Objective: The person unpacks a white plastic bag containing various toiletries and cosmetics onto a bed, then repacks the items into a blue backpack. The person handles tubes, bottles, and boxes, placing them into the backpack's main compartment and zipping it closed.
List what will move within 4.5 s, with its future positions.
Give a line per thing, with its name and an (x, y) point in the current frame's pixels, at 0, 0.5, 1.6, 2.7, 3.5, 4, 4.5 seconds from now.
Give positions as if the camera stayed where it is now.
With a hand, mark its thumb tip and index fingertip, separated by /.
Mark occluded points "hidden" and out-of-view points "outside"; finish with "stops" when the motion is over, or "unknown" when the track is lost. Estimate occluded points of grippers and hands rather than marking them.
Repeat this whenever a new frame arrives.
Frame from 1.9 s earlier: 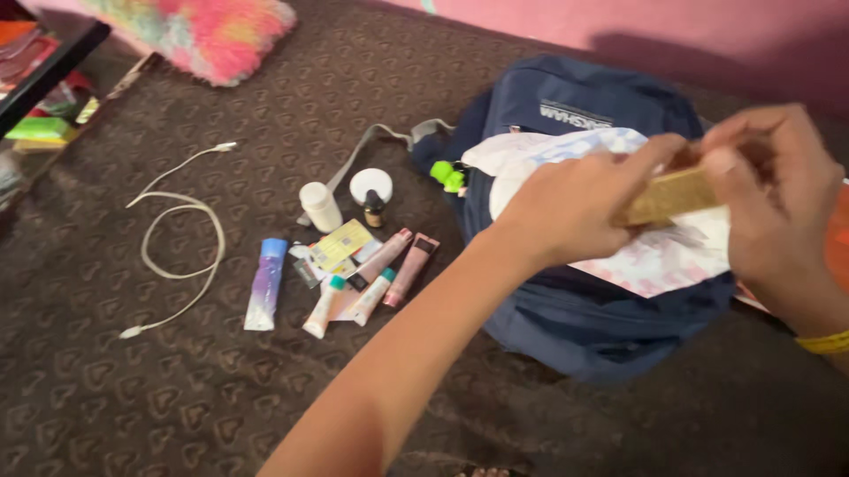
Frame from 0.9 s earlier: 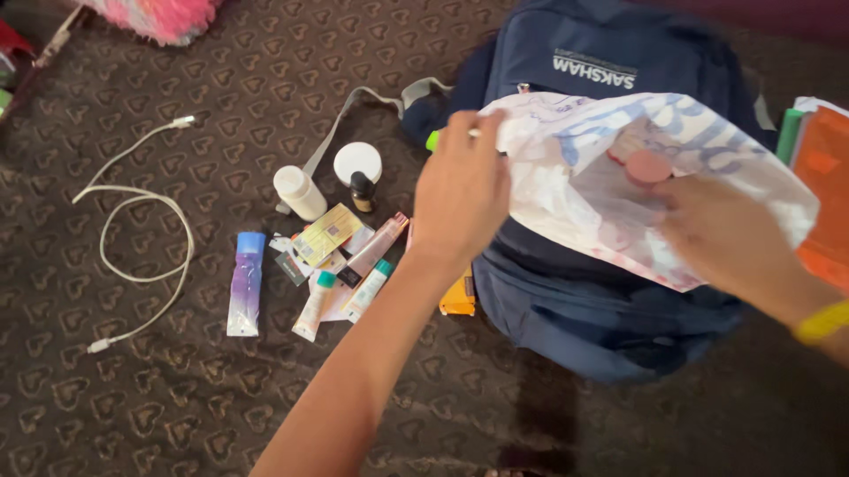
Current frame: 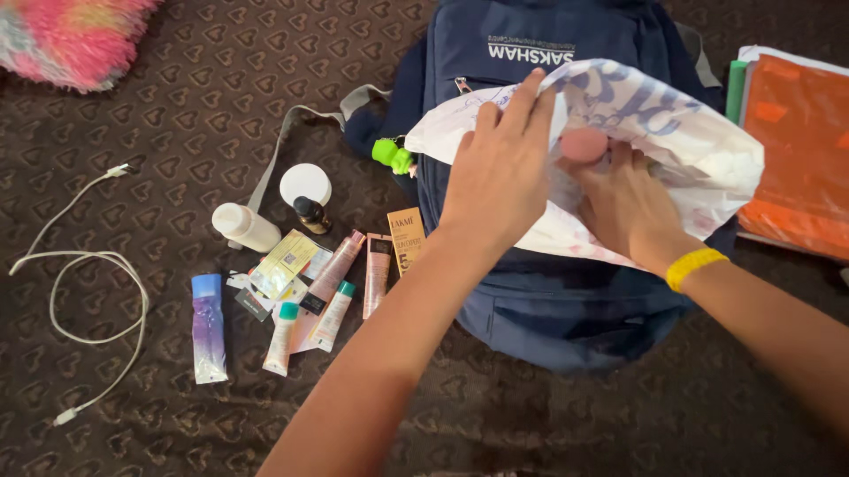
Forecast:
white printed plastic bag: (610, 152) (616, 168) (616, 168) (650, 177) (641, 194) (642, 57) (613, 100)
jar with pink lid: (582, 147) (573, 228) hidden (372, 213) stops
purple and white Dove box: hidden hidden hidden (650, 161) (664, 162) (754, 155) (546, 150)
left hand: (522, 167)/(544, 92) (586, 179)/(587, 96) (406, 194)/(409, 159) (616, 128)/(667, 48) (613, 136)/(629, 108) (619, 126)/(664, 67) (534, 175)/(493, 146)
right hand: (586, 203)/(563, 159) (612, 190)/(556, 192) (661, 238)/(620, 213) (658, 228)/(659, 176) (647, 216)/(644, 184) (765, 191)/(768, 172) (645, 166)/(631, 143)

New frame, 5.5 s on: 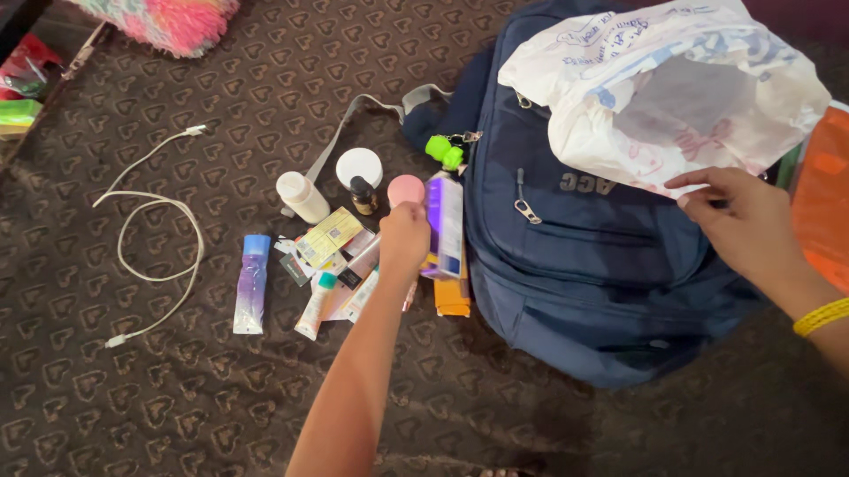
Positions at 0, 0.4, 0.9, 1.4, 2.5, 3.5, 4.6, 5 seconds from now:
white printed plastic bag: (663, 95) (655, 94) (676, 142) (689, 173) (678, 141) (678, 141) (652, 136) (561, 104)
purple and white Dove box: (443, 228) (448, 233) (443, 225) (462, 210) stops
small jar with red lid: hidden hidden hidden hidden (726, 131) hidden (478, 119) (478, 119)
left hand: (420, 206)/(419, 208) (445, 212)/(424, 199) (433, 221)/(413, 193) (617, 183)/(639, 134) (653, 193)/(683, 110) (426, 163)/(423, 131) (574, 143)/(553, 119) (632, 185)/(610, 164)
right hand: (686, 200)/(676, 180) (629, 230)/(621, 207) (642, 241)/(633, 231) (634, 218)/(622, 200) (746, 147)/(711, 145) (588, 169)/(550, 166) (780, 174)/(826, 148) (625, 192)/(663, 125)

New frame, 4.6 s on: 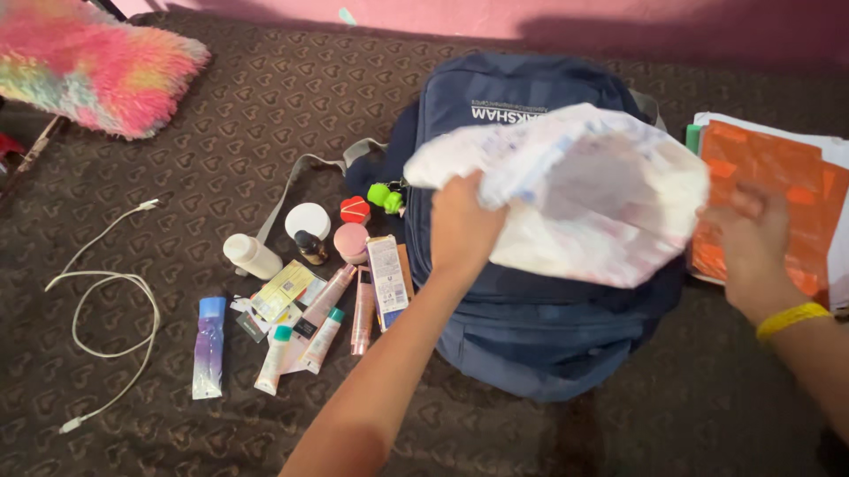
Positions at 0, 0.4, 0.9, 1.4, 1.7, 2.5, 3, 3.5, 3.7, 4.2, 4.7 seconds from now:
white printed plastic bag: (577, 192) (483, 177) (530, 174) (549, 207) (543, 216) (542, 227) (525, 172) (515, 268) (439, 271) (513, 148) (478, 76)
left hand: (506, 205)/(485, 184) (560, 243)/(538, 224) (452, 258)/(463, 241) (478, 262)/(461, 239) (459, 220)/(423, 223) (526, 244)/(490, 190) (611, 314)/(570, 239) (408, 283)/(427, 232) (282, 239)/(270, 186) (292, 95)/(259, 112) (390, 89)/(373, 109)
right hand: (700, 214)/(734, 188) (557, 248)/(580, 185) (663, 209)/(675, 170) (715, 215)/(738, 190) (598, 218)/(609, 183) (709, 173)/(717, 163) (713, 156)/(723, 138) (594, 146)/(586, 114) (567, 169)/(522, 141) (644, 90)/(654, 70) (581, 79)/(558, 60)

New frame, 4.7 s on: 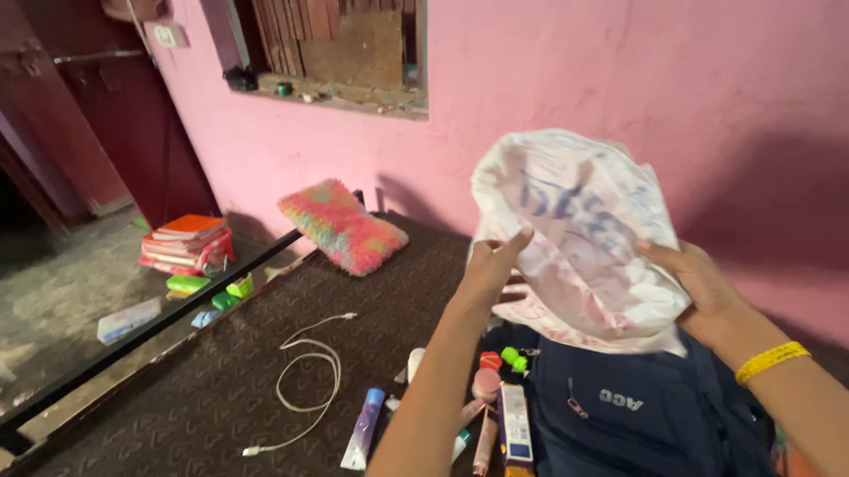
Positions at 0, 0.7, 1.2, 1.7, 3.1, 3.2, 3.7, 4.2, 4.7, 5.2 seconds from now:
white printed plastic bag: (577, 238) (458, 257) (362, 270) (400, 297) (372, 302) (379, 304) (376, 306) (419, 293) (433, 298) (400, 293)
jar with pink lid: (486, 384) (486, 384) (486, 384) (486, 384) (486, 384) (486, 384) (494, 348) (515, 292) (408, 308) hidden
small dark dropper bottle: (463, 328) (463, 328) (463, 328) (486, 334) (470, 327) (470, 324) (454, 334) stops
left hand: (527, 235)/(507, 248) (405, 282)/(360, 238) (300, 275)/(284, 271) (348, 285)/(341, 284) (344, 280)/(345, 261) (350, 281)/(353, 264) (356, 284)/(356, 265) (348, 274)/(353, 270) (374, 288)/(378, 280) (332, 269)/(325, 258)
right hand: (642, 255)/(627, 245) (513, 239)/(510, 221) (518, 342)/(514, 317) (509, 333)/(515, 323) (507, 344)/(507, 331) (502, 347)/(504, 335) (518, 385)/(522, 353) (561, 291)/(565, 297) (422, 327)/(439, 310) (515, 301)/(519, 298)

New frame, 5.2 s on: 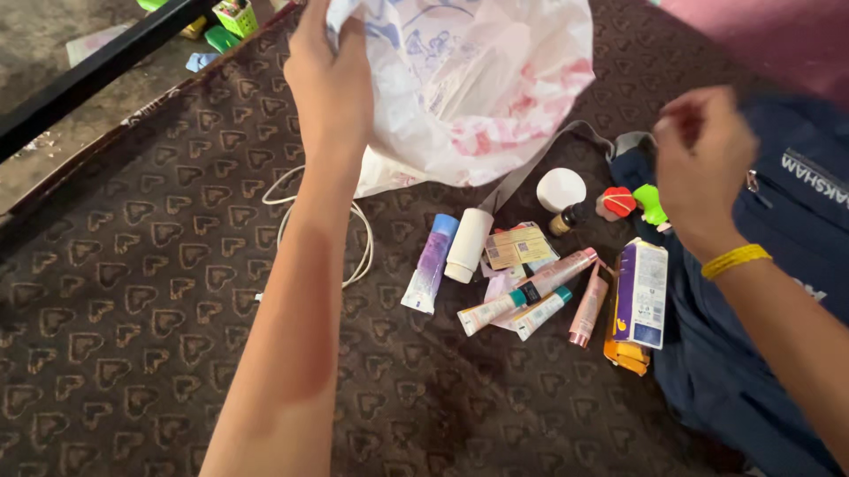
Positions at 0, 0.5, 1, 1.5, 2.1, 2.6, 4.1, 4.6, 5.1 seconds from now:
white printed plastic bag: (471, 86) (503, 125) (506, 122) (492, 106) (501, 128) (486, 115) (494, 126) (506, 126) (502, 117)
gold and orange Lakme box: (626, 354) (626, 354) (626, 354) (626, 354) (626, 354) (626, 354) (610, 281) (619, 315) (740, 199)
purple and white Dove box: (641, 294) (641, 294) (641, 294) (641, 294) (628, 245) (640, 233) (516, 138) stops
small jar with red lid: (614, 203) (617, 202) (701, 76) (469, 139) (469, 139) (469, 139) (469, 139) (469, 139) hidden
left hand: (355, 25)/outside (409, 45)/(407, 36) (423, 55)/(420, 53) (416, 82)/(419, 82) (421, 88)/(429, 89) (406, 98)/(418, 98) (436, 104)/(444, 113) (431, 105)/(441, 106) (444, 99)/(435, 79)
right hand: (656, 125)/(664, 121) (612, 217)/(610, 188) (694, 91)/(714, 76) (622, 157)/(635, 128) (596, 265)/(645, 223) (621, 223)/(636, 205) (599, 253)/(627, 219) (597, 263)/(634, 226) (753, 168)/(706, 163)

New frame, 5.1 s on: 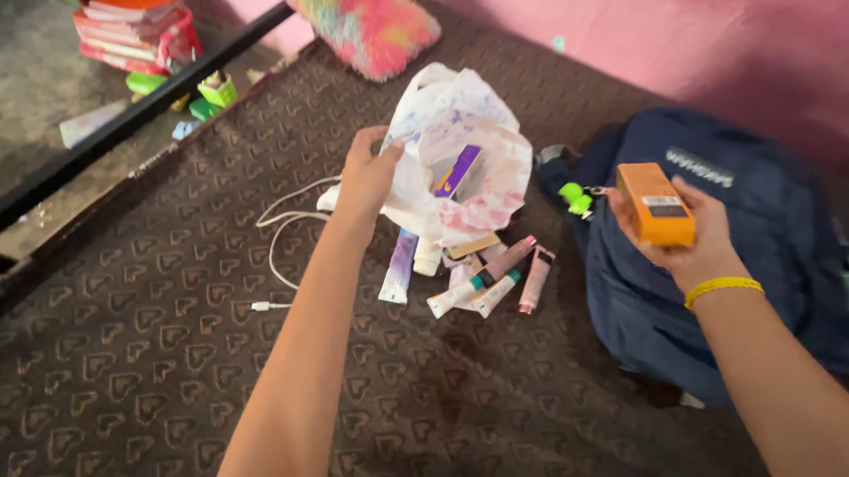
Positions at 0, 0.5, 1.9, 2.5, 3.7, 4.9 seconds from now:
white printed plastic bag: (454, 156) (456, 157) (443, 162) (436, 159) (422, 180) (410, 158)
gold and orange Lakme box: (654, 205) (610, 164) (437, 167) stops
round white jar: hidden hidden hidden (568, 186) hidden (553, 243)
left hand: (401, 145)/(392, 129) (434, 172)/(440, 142) (375, 169)/(364, 103) (385, 192)/(370, 132) (388, 199)/(343, 142) (369, 150)/(331, 89)
right hand: (666, 183)/(631, 184) (620, 152)/(612, 140) (563, 236)/(530, 206) (565, 192)/(570, 184) (520, 227)/(526, 192) (522, 172)/(526, 159)

